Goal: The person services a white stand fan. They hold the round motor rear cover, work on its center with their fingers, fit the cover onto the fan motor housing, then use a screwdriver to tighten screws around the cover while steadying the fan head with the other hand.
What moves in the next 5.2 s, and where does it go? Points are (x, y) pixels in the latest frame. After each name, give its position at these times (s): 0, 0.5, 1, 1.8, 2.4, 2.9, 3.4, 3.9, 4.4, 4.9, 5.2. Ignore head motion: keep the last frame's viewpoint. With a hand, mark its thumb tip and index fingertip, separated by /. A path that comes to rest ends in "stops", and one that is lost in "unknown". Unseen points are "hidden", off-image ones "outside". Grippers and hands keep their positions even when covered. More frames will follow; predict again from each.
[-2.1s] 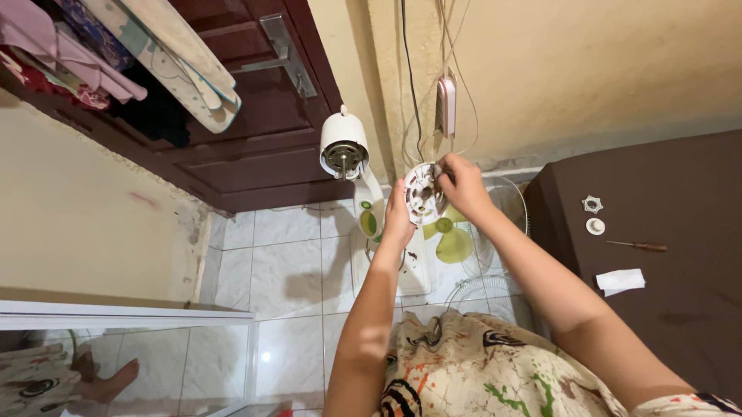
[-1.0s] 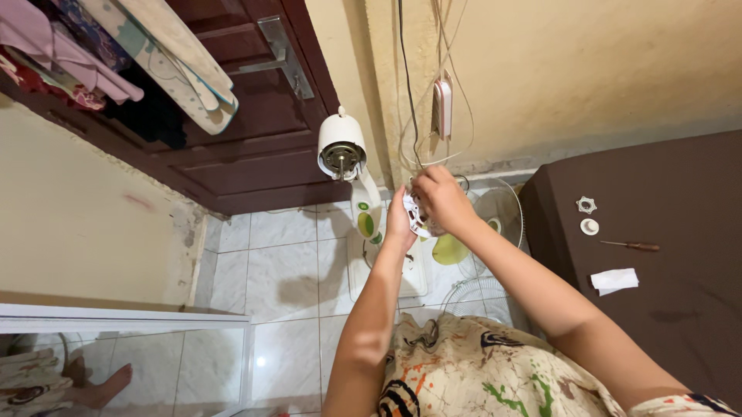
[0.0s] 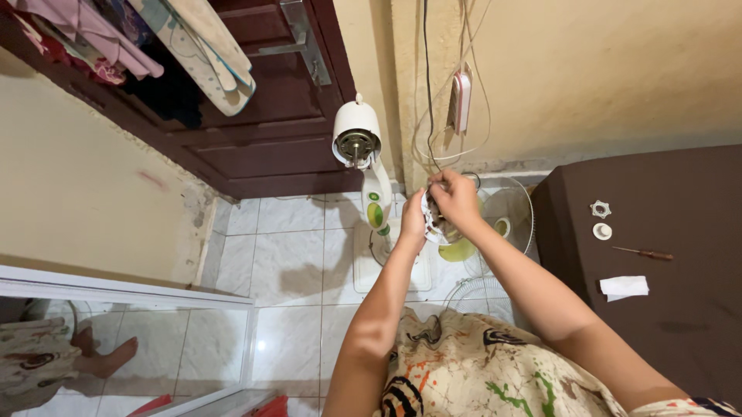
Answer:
round white slotted motor cover: (431, 220) (434, 210) (427, 204) (425, 197) (428, 202) (426, 202) (422, 205) (425, 196) (427, 204) (432, 199) (415, 190)
dirty crumpled gray wipe: (436, 189) (462, 153) (445, 182) (443, 181) (446, 181) (428, 189) (424, 185) (436, 195) (434, 194) (439, 188) (476, 160)
left hand: (420, 187)/(435, 190) (410, 186)/(430, 182) (401, 183)/(416, 174) (393, 179)/(409, 169) (398, 184)/(415, 173) (403, 180)/(420, 171) (406, 180)/(422, 171) (403, 174)/(420, 166) (416, 177)/(425, 171) (421, 179)/(422, 181) (391, 176)/(390, 170)
right hand: (435, 186)/(434, 180) (463, 151)/(470, 144) (454, 183)/(447, 168) (445, 181)/(448, 175) (443, 178)/(450, 170) (444, 194)/(433, 179) (432, 201)/(427, 181) (439, 199)/(435, 189) (446, 216)/(431, 188) (444, 195)/(450, 183) (487, 164)/(493, 150)

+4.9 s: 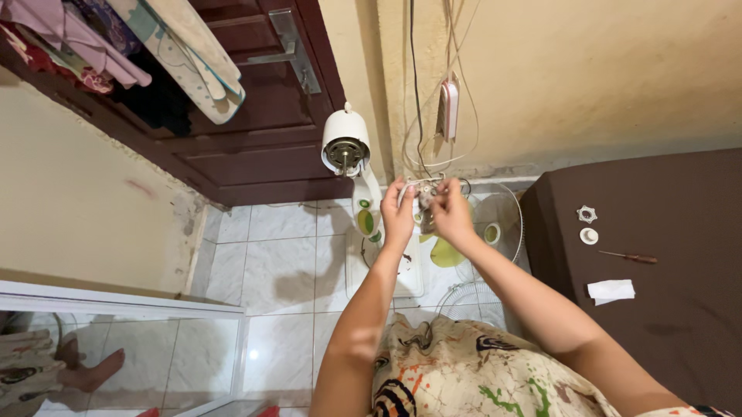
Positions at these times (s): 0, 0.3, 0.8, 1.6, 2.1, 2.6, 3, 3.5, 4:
round white slotted motor cover: (422, 205) (405, 196) (418, 205) (441, 222) (425, 203) (418, 182) (421, 184) (414, 199) (428, 199)
dirty crumpled gray wipe: (429, 195) (465, 167) (448, 181) (433, 187) (451, 181) (423, 203) (436, 174) (417, 176) (416, 230)
left hand: (410, 185)/(412, 188) (381, 183)/(380, 177) (396, 185)/(398, 181) (415, 182)/(436, 184) (399, 176)/(408, 171) (391, 168)/(411, 163) (394, 175)/(417, 166) (397, 182)/(423, 176) (383, 184)/(427, 183)
right hand: (434, 201)/(439, 190) (475, 171)/(481, 157) (450, 183)/(454, 176) (435, 194)/(439, 187) (448, 193)/(440, 184) (439, 224)/(430, 205) (450, 202)/(440, 177) (424, 193)/(425, 174) (431, 241)/(424, 236)

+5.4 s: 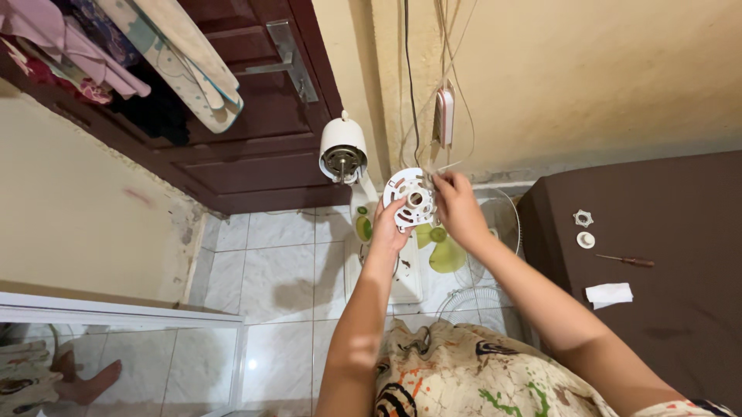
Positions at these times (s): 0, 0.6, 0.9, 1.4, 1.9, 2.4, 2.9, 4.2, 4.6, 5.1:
round white slotted motor cover: (412, 198) (402, 189) (407, 186) (428, 191) (426, 192) (427, 192) (418, 206) (417, 209) (422, 201) (402, 194)
dirty crumpled gray wipe: (431, 181) (430, 226) (433, 204) (413, 202) (415, 212) (417, 221) (427, 204) (421, 192) stops
left hand: (404, 198)/(401, 181) (390, 191)/(387, 177) (395, 187)/(393, 174) (408, 181)/(419, 179) (405, 183)/(417, 178) (405, 179)/(421, 180) (378, 185)/(420, 185) (394, 178)/(424, 177) (391, 176)/(424, 179) (364, 172)/(402, 171)
right hand: (437, 195)/(434, 175) (437, 238)/(432, 232) (438, 215)/(432, 198) (412, 231)/(404, 212) (455, 192)/(448, 187) (420, 228)/(418, 217) (441, 206)/(436, 201) (422, 187)/(418, 178) (436, 177)/(433, 167) (432, 195)/(429, 187)

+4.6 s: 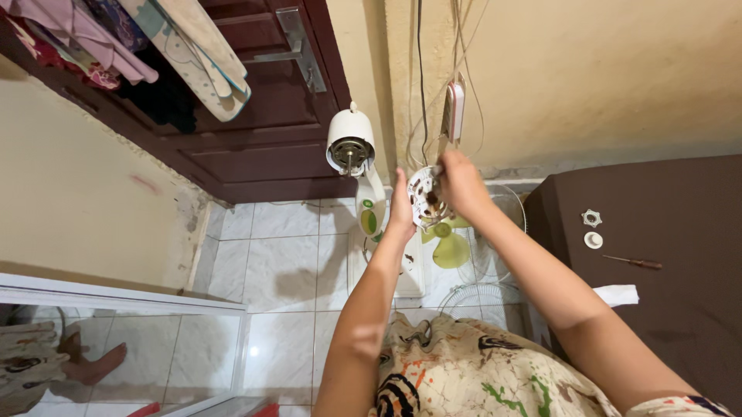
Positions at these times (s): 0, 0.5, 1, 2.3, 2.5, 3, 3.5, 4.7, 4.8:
round white slotted motor cover: (428, 196) (408, 188) (414, 187) (421, 182) (417, 180) (416, 176) (417, 182) (415, 186) (411, 185)
dirty crumpled gray wipe: (438, 183) (433, 184) (427, 198) (435, 200) (437, 196) (442, 193) (443, 196) (442, 196) (433, 207)
left hand: (397, 170)/(431, 173) (371, 165)/(409, 165) (372, 171)/(406, 163) (387, 163)/(415, 160) (382, 174)/(406, 162) (386, 173)/(404, 165) (395, 178)/(408, 176) (381, 179)/(405, 166) (375, 179)/(398, 165)
right hand: (444, 172)/(441, 162) (439, 190)/(436, 182) (436, 214)/(430, 202) (426, 210)/(441, 189) (430, 206)/(443, 186) (435, 200)/(440, 191) (450, 186)/(447, 186) (438, 187)/(449, 187) (429, 196)/(436, 198)

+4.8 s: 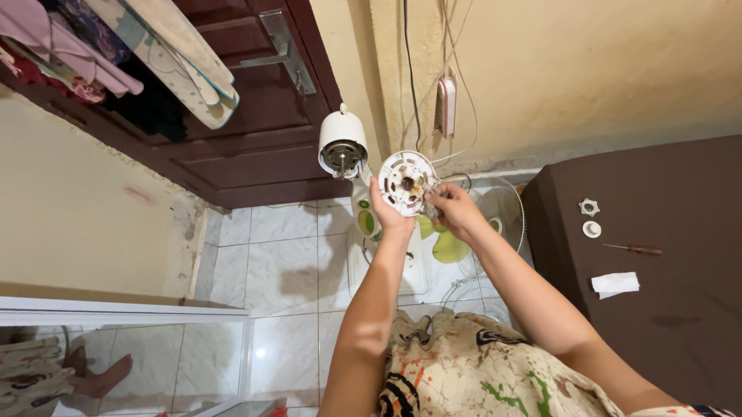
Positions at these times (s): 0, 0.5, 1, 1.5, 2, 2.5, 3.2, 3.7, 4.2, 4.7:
round white slotted motor cover: (407, 183) (411, 181) (425, 182) (409, 182) (411, 188) (390, 193) (371, 192) (375, 182) (371, 165) (372, 163)
dirty crumpled gray wipe: (430, 204) (431, 209) (441, 211) (477, 159) (441, 176) (442, 188) (404, 202) (402, 189) (399, 170) (402, 164)
left hand: (370, 179)/(393, 164) (371, 174)/(399, 159) (391, 169)/(415, 161) (373, 166)/(400, 157) (379, 171)/(407, 163) (357, 180)/(383, 171) (350, 193)/(347, 189) (359, 188)/(354, 178) (353, 173)/(345, 165) (352, 170)/(346, 165)
right hand: (425, 194)/(432, 195) (421, 211)/(429, 202) (434, 210)/(439, 207) (476, 169)/(480, 154) (446, 179)/(443, 167) (451, 186)/(450, 183) (388, 203)/(391, 194) (387, 181)/(389, 177) (382, 162)/(390, 155) (387, 161)/(399, 153)

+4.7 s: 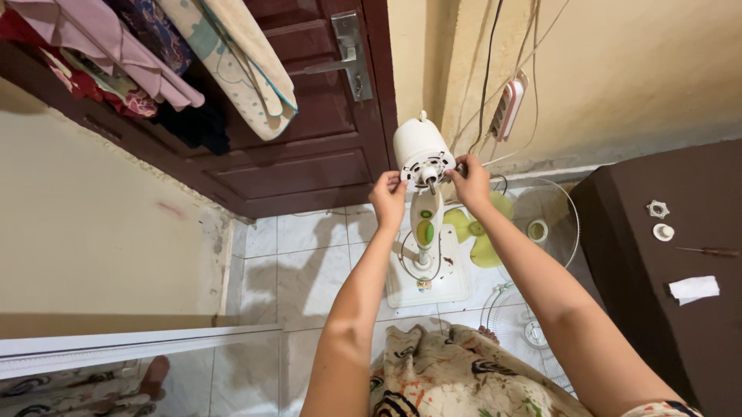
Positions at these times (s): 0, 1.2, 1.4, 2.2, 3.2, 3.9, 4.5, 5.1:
round white slotted motor cover: (428, 170) (421, 174) (413, 178) (396, 179) (419, 174) (424, 176) (427, 181) (427, 187)
dirty crumpled gray wipe: (459, 170) (490, 184) (530, 206) (726, 205) (726, 205) (726, 205) hidden hidden
left hand: (406, 178)/(400, 173) (399, 178)/(393, 171) (391, 179)/(385, 171) (378, 176)/(369, 168) (399, 176)/(390, 158) (407, 178)/(399, 157) (412, 188)/(406, 138) (422, 191)/(403, 146)
right hand: (444, 168)/(456, 159) (484, 180)/(494, 174) (528, 189)/(531, 190) (663, 169)/(671, 168) (434, 165)/(436, 152) (435, 173)/(445, 147) (437, 180)/(439, 139) (435, 178)/(443, 148)

